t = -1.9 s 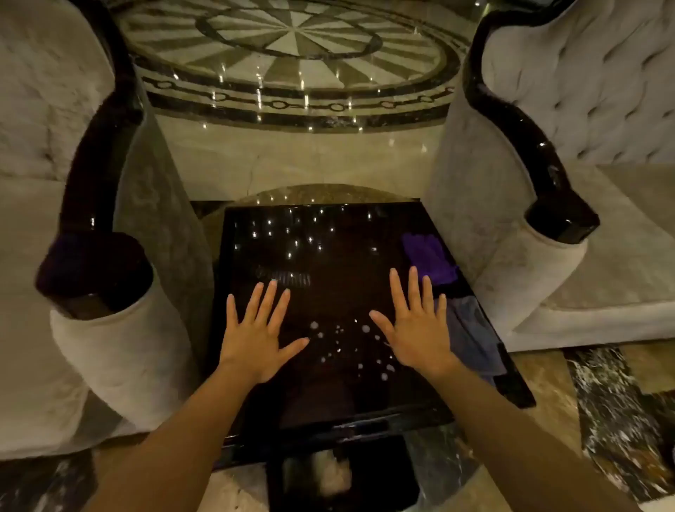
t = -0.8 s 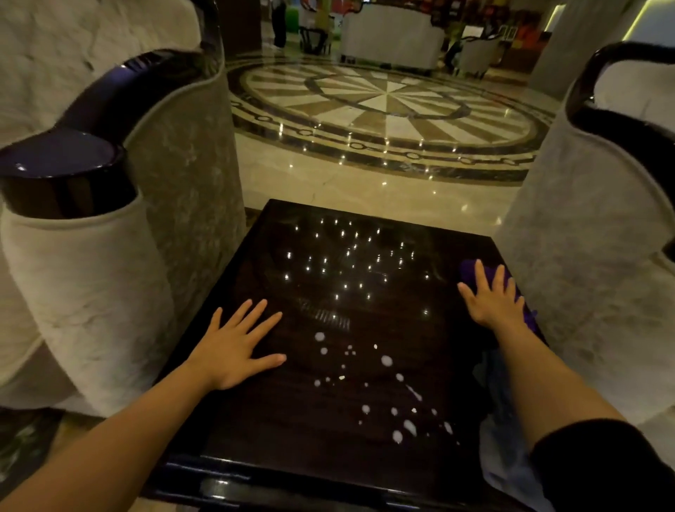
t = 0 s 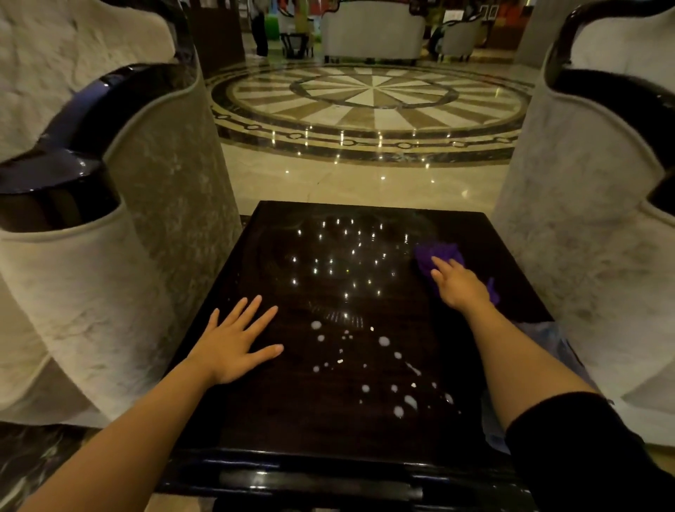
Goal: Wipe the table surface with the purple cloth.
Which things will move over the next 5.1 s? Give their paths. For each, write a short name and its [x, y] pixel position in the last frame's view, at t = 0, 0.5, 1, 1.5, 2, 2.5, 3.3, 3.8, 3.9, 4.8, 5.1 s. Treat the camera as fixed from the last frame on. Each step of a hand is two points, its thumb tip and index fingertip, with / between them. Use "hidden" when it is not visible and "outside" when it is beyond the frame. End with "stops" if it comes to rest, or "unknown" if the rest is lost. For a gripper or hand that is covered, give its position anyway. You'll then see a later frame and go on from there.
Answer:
purple cloth: [447, 268] [365, 299] [311, 383] outside [408, 350] [422, 349] [300, 502] outside outside [333, 495] [334, 484]
left hand: [279, 345]/[271, 301] [279, 345]/[270, 309] [273, 356]/[266, 321] [272, 355]/[265, 320] [274, 356]/[266, 321] [273, 356]/[265, 320] [273, 355]/[266, 321] [263, 374]/[270, 333] [259, 421]/[265, 382] outside outside
right hand: [435, 268]/[436, 256] [351, 298]/[352, 289] [312, 387]/[306, 368] outside [414, 333]/[406, 317] [420, 341]/[413, 320] outside/[290, 499] [328, 497]/[312, 464] [336, 487]/[318, 457] [348, 456]/[328, 425] [348, 452]/[329, 423]

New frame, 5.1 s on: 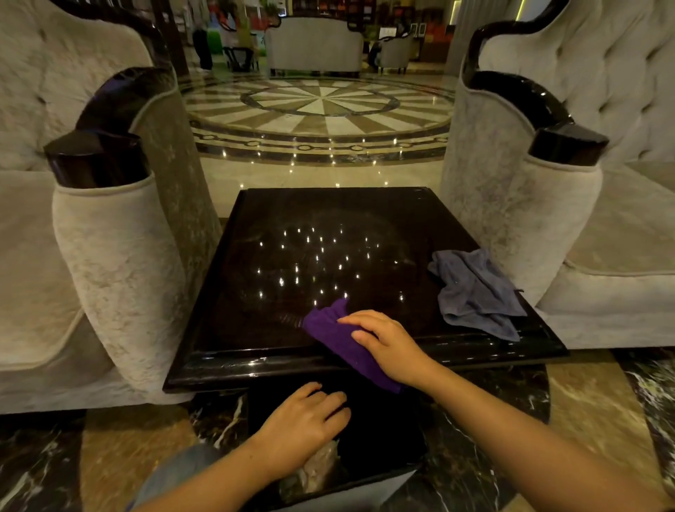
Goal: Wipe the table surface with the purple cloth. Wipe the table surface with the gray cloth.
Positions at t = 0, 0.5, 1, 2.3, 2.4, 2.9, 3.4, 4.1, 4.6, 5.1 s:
purple cloth: [346, 340] [353, 313] [409, 204] [450, 225] stops
gray cloth: [477, 291] [477, 291] [477, 291] [477, 291] [477, 291] [466, 284] [407, 312] [368, 313] [412, 249] [399, 245]
left hand: [326, 452]/[342, 435] [340, 416]/[351, 382] [346, 269]/[338, 245] [328, 273]/[319, 252] [327, 273]/[318, 252] [326, 270]/[319, 252] [304, 277]/[298, 257] [263, 295]/[255, 271] stops
right hand: [351, 328]/[335, 315] [357, 300]/[340, 287] [417, 198]/[412, 186] [434, 266]/[447, 245] [433, 272]/[451, 249] [432, 272]/[432, 255] [356, 308]/[346, 286] [358, 306]/[331, 287] [393, 236]/[398, 217] [379, 247]/[387, 231]

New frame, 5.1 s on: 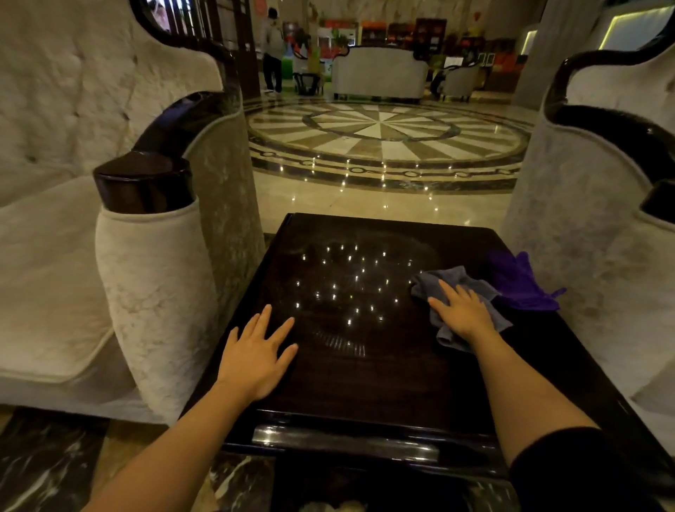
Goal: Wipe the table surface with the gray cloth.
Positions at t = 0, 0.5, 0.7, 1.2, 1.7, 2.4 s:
gray cloth: [458, 305] [380, 324] [366, 352] [363, 476] [465, 350] [552, 366]
right hand: [431, 298]/[441, 279] [357, 332]/[352, 305] [347, 364]/[335, 334] outside/[329, 493] [467, 348]/[450, 310] [487, 346]/[502, 317]

